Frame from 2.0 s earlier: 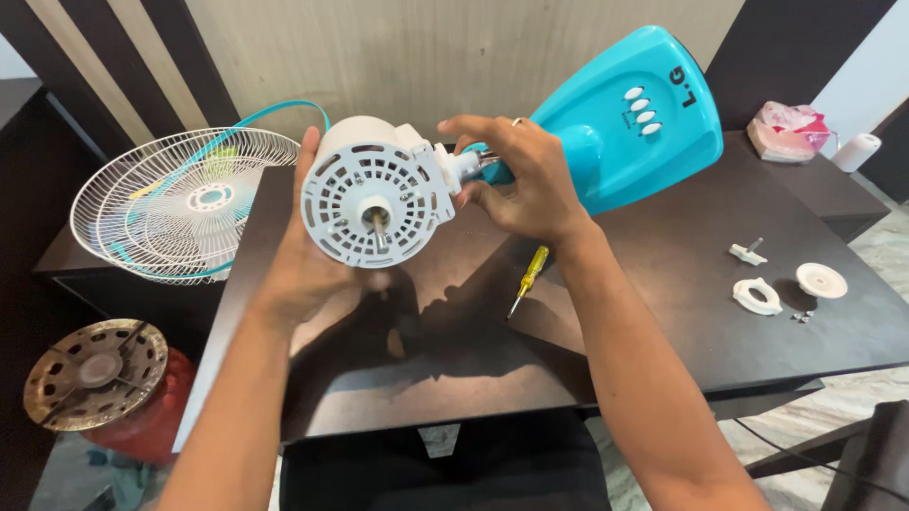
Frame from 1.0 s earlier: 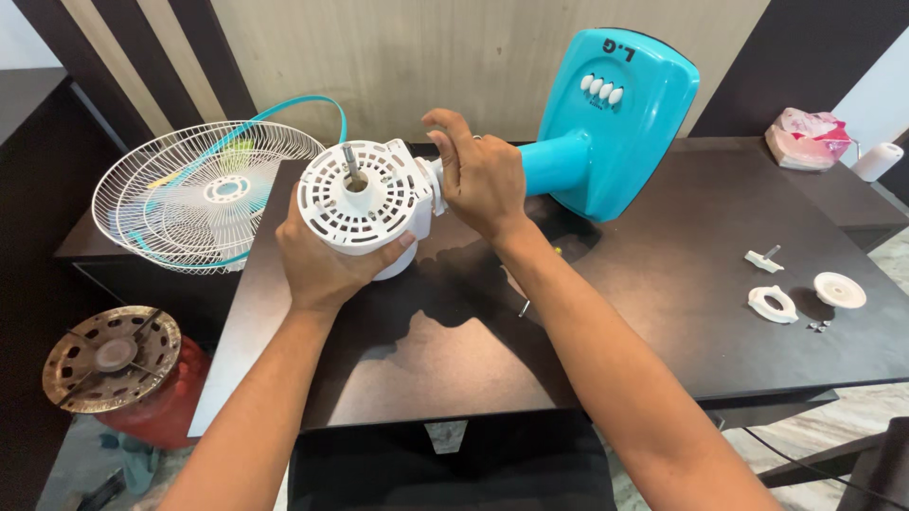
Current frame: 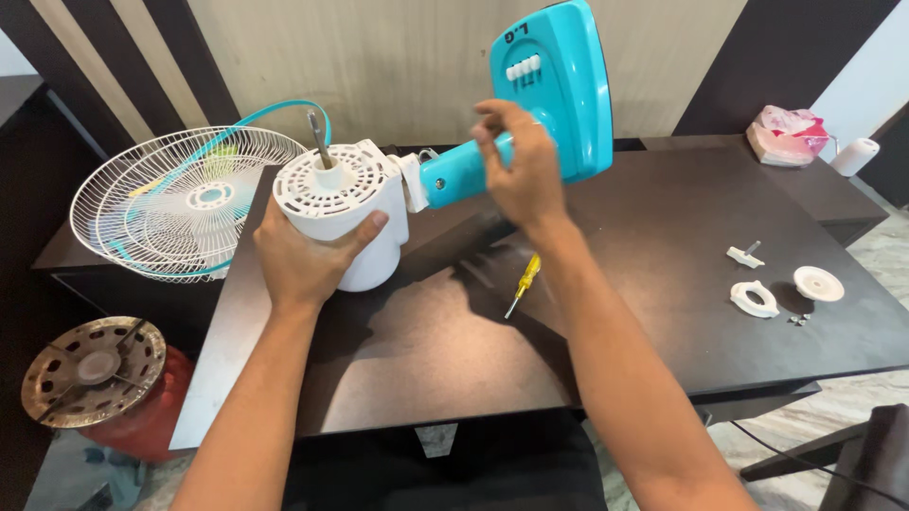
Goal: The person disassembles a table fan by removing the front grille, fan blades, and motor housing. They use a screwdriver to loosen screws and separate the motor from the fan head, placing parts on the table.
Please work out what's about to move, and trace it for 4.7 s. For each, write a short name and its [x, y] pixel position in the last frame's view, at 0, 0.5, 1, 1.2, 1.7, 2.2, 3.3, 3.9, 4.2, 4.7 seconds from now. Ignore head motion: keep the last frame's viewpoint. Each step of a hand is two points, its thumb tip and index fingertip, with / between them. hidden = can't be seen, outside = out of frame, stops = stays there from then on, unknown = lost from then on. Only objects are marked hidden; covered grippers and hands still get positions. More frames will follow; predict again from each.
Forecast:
teal table fan body with white motor housing: [466, 168] [477, 161] [485, 167] [484, 164] [498, 160] [485, 162] stops
yellow-handled screwdriver: [525, 281] [525, 281] [520, 242] [514, 199] [532, 206] [517, 202] [495, 198] [489, 195] stops
left hand: [386, 214]/[322, 174] [383, 224]/[293, 170] [379, 235]/[278, 165] [376, 228]/[271, 149] [480, 163]/[456, 142] [440, 178]/[432, 164] stops
right hand: [479, 128]/[480, 110] [524, 261]/[510, 243] [510, 247]/[511, 243] [505, 209]/[506, 208] [507, 199]/[506, 193] [489, 203]/[493, 189] [489, 193]/[492, 183] [484, 196]/[494, 153] [486, 194]/[495, 155] [489, 192]/[492, 172]

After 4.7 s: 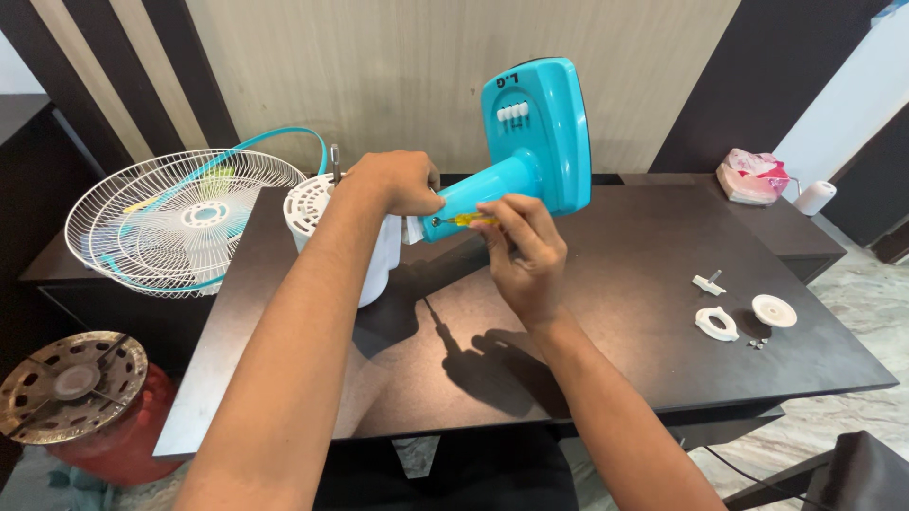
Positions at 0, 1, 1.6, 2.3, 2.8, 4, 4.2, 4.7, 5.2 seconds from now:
right hand: [476, 219]/[479, 201] [467, 225]/[479, 201] [483, 211]/[494, 189] [483, 212]/[491, 190] [482, 214]/[489, 194] [487, 215]/[499, 200] [490, 214]/[501, 208] [493, 212]/[500, 200] [485, 214]/[496, 194]

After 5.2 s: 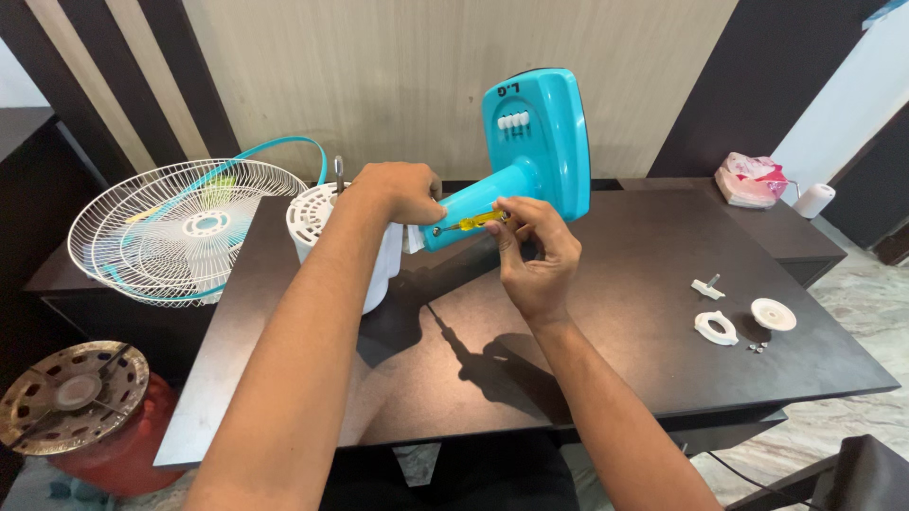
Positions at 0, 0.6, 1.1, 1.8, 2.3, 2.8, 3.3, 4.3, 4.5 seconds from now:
left hand: [431, 218]/[431, 202] [445, 230]/[429, 208] [446, 224]/[421, 182] [444, 225]/[421, 180] [446, 225]/[424, 182] [445, 226]/[425, 185] [444, 228]/[425, 189] [445, 228]/[428, 205] [444, 228]/[427, 204]

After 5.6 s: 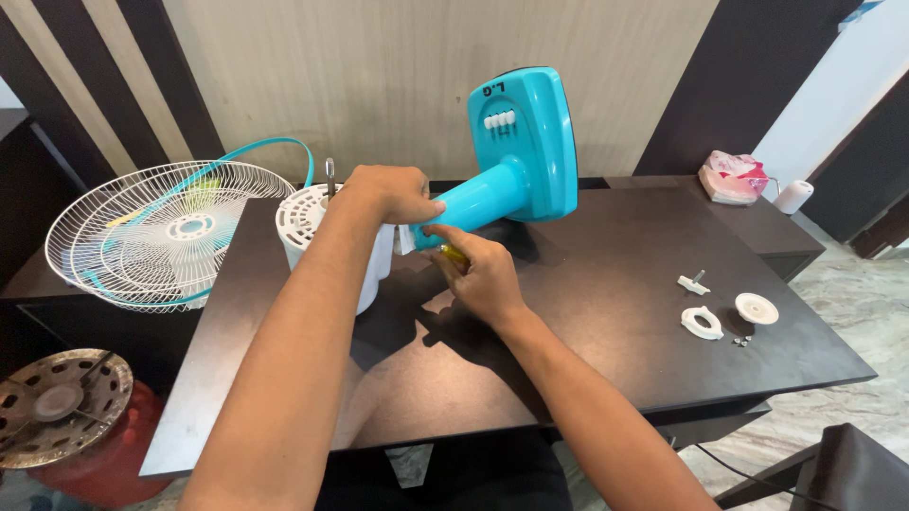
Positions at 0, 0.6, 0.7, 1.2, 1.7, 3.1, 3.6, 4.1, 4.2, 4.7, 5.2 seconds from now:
yellow-handled screwdriver: [452, 254] [453, 243] [451, 246] [430, 265] [439, 264] [442, 265] [447, 261] [448, 256] [447, 256] [431, 267] [451, 264]

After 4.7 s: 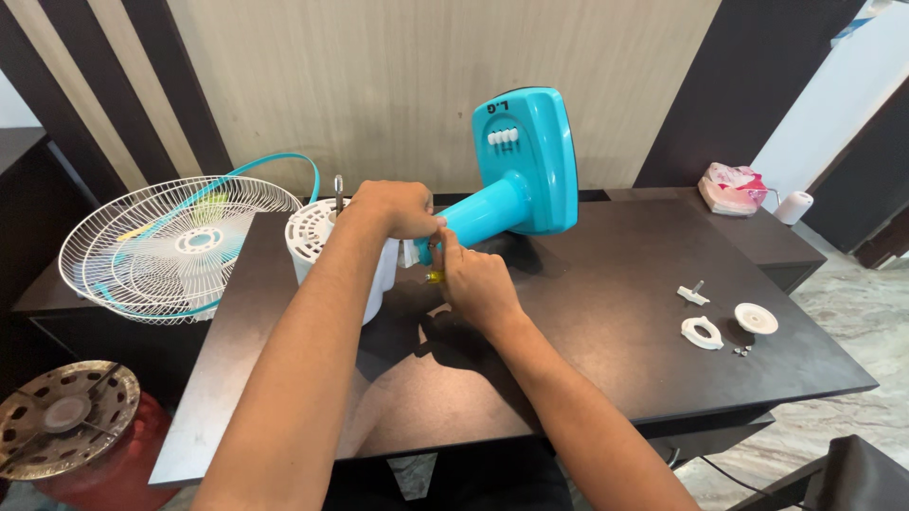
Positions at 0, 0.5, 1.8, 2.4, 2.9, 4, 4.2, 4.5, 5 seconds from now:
yellow-handled screwdriver: [436, 277] [455, 274] [450, 280] [437, 278] [445, 281] [435, 274] [436, 277] [432, 274] [432, 270]

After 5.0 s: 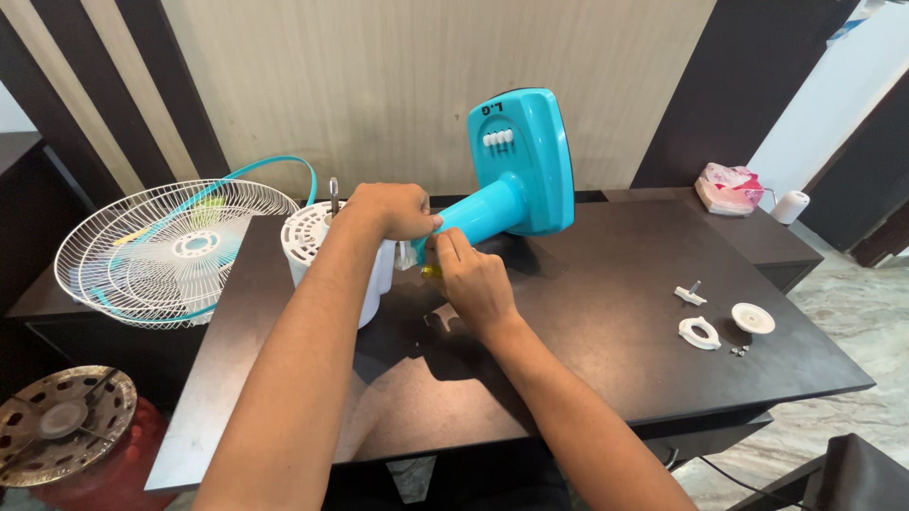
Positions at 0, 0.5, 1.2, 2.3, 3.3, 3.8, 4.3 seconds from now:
yellow-handled screwdriver: [429, 271] [427, 273] [490, 245] [438, 287] [487, 303] [523, 324] [528, 321]
metal pivot bolt: hidden hidden hidden [426, 271] [473, 291] [502, 314] [492, 298]
left hand: [438, 226]/[422, 223] [440, 227]/[422, 225] [440, 229]/[422, 224] [430, 253]/[411, 226] [459, 243]/[450, 192] [491, 311]/[497, 303] [475, 290]/[489, 283]
right hand: [428, 266]/[439, 240] [428, 260]/[438, 234] [475, 236]/[467, 234] [438, 265]/[431, 251] [488, 274]/[449, 263] [524, 296]/[490, 280] [498, 287]/[486, 296]

